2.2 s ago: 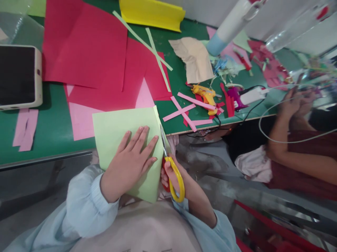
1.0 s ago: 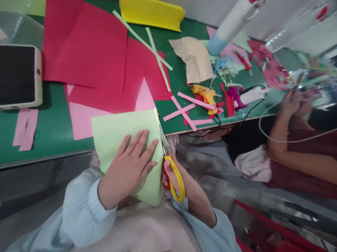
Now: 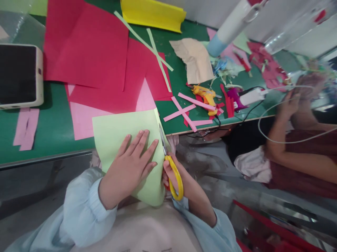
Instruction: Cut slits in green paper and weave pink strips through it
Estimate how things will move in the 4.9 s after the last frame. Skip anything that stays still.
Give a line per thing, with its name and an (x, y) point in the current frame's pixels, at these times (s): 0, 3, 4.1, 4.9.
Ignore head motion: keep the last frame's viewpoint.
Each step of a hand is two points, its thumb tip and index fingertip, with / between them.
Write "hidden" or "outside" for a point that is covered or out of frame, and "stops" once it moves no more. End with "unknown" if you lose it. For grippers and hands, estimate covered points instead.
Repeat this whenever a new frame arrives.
left hand: (154, 161)/(158, 141) (153, 155)/(154, 134) unknown

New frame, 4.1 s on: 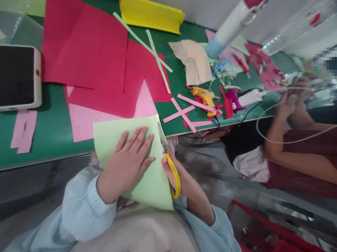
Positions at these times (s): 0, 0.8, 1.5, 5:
scissors with yellow and red handles: (167, 157) (167, 155) (166, 153) (167, 150)
right hand: (160, 159)/(156, 159) (162, 156)/(158, 156) (161, 154)/(159, 156) (161, 150)/(160, 148)

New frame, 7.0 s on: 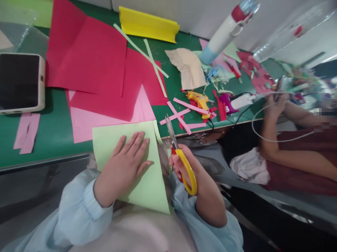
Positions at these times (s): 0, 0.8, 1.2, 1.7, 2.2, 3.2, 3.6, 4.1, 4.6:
scissors with yellow and red handles: (178, 152) (159, 116) (160, 113) (167, 116) (179, 128) (190, 115) (186, 110) (192, 108) (198, 100)
light green paper sheet: (131, 162) (132, 163) (132, 163) (131, 162) (132, 154) (120, 103) stops
light green paper strip: (168, 152) (169, 156) (169, 154) (169, 151) (174, 152) (182, 140) (181, 132) (179, 128) (151, 115)
left hand: (151, 161)/(150, 140) (151, 161)/(149, 141) (150, 161)/(149, 140) (142, 152)/(147, 138) (133, 141)/(138, 122) (80, 86)/(65, 77) (109, 106)/(111, 102) (182, 140)/(177, 142) (115, 122)/(113, 136)
right hand: (169, 152)/(168, 150) (160, 124)/(161, 113) (160, 121)/(162, 112) (166, 125)/(168, 113) (175, 137)/(178, 125) (182, 122)/(186, 112) (176, 119)/(181, 109) (180, 112)/(185, 104) (185, 101)/(191, 97)

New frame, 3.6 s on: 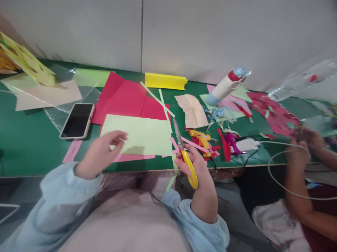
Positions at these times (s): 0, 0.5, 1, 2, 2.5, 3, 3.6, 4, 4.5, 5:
scissors with yellow and red handles: (183, 150) (188, 150) (196, 142) (184, 138) (182, 137) (183, 139) stops
light green paper strip: (175, 170) (174, 166) (153, 151) (140, 137) (133, 141) (138, 151) (140, 144) (147, 146) (155, 174) (147, 192)
left hand: (125, 142)/(127, 138) (174, 179)/(172, 179) (126, 156)/(123, 164) (120, 139)/(119, 144) (126, 144)/(126, 151) (131, 147)/(134, 154) (119, 134)/(121, 141) (125, 143)/(125, 148) (126, 198)/(131, 203) (113, 225)/(121, 224)
right hand: (172, 158)/(179, 148) (175, 153)/(182, 145) (183, 142)/(190, 138) (181, 136)/(186, 136) (180, 139)/(184, 139) (143, 145)/(142, 157) (127, 151)/(125, 155) (127, 155)/(125, 152) (117, 163)/(100, 163) (114, 182)/(102, 190)

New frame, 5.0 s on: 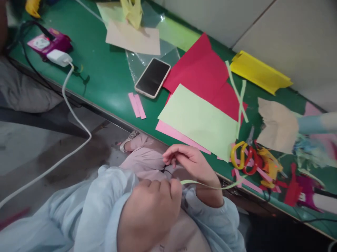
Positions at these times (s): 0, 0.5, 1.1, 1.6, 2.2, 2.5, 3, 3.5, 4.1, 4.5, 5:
light green paper strip: (211, 186) (182, 185) (220, 193) (222, 194) (175, 170) (170, 177) (170, 173) (169, 193) (201, 168) (213, 162) (215, 157)
left hand: (166, 193)/(170, 195) (143, 180)/(144, 185) (173, 202)/(168, 207) (176, 201)/(167, 210) (161, 169)/(159, 166) (171, 175)/(166, 185) (167, 181)/(162, 189) (162, 192)/(157, 201) (207, 167)/(198, 160) (221, 159)/(203, 159) (224, 146)/(204, 148)
right hand: (174, 155)/(163, 157) (166, 206)/(150, 163) (214, 193)/(201, 187) (222, 189)/(209, 183) (183, 175)/(177, 165) (178, 173)/(178, 160) (179, 174)/(175, 158) (174, 188)/(164, 180) (204, 169)/(197, 172) (216, 161)/(205, 162) (219, 150)/(209, 152)

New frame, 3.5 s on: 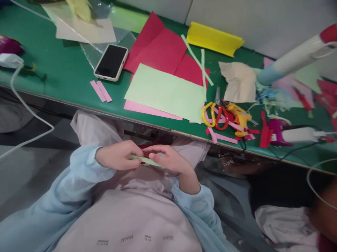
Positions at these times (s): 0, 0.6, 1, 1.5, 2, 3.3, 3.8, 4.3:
light green paper strip: (147, 161) (168, 128) (176, 120) (179, 116) (183, 116) (180, 119) (172, 117) (166, 115)
left hand: (140, 162)/(136, 172) (169, 124)/(163, 122) (179, 113)/(169, 121) (182, 103)/(169, 112) (186, 101)/(175, 109) (183, 101)/(171, 109) (173, 98)/(164, 107) (167, 96)/(158, 106)
right hand: (148, 154)/(142, 153) (170, 129)/(168, 135) (176, 116)/(172, 124) (178, 107)/(174, 114) (181, 108)/(176, 113) (179, 109)/(174, 114) (171, 106)/(167, 113) (164, 104)/(160, 110)

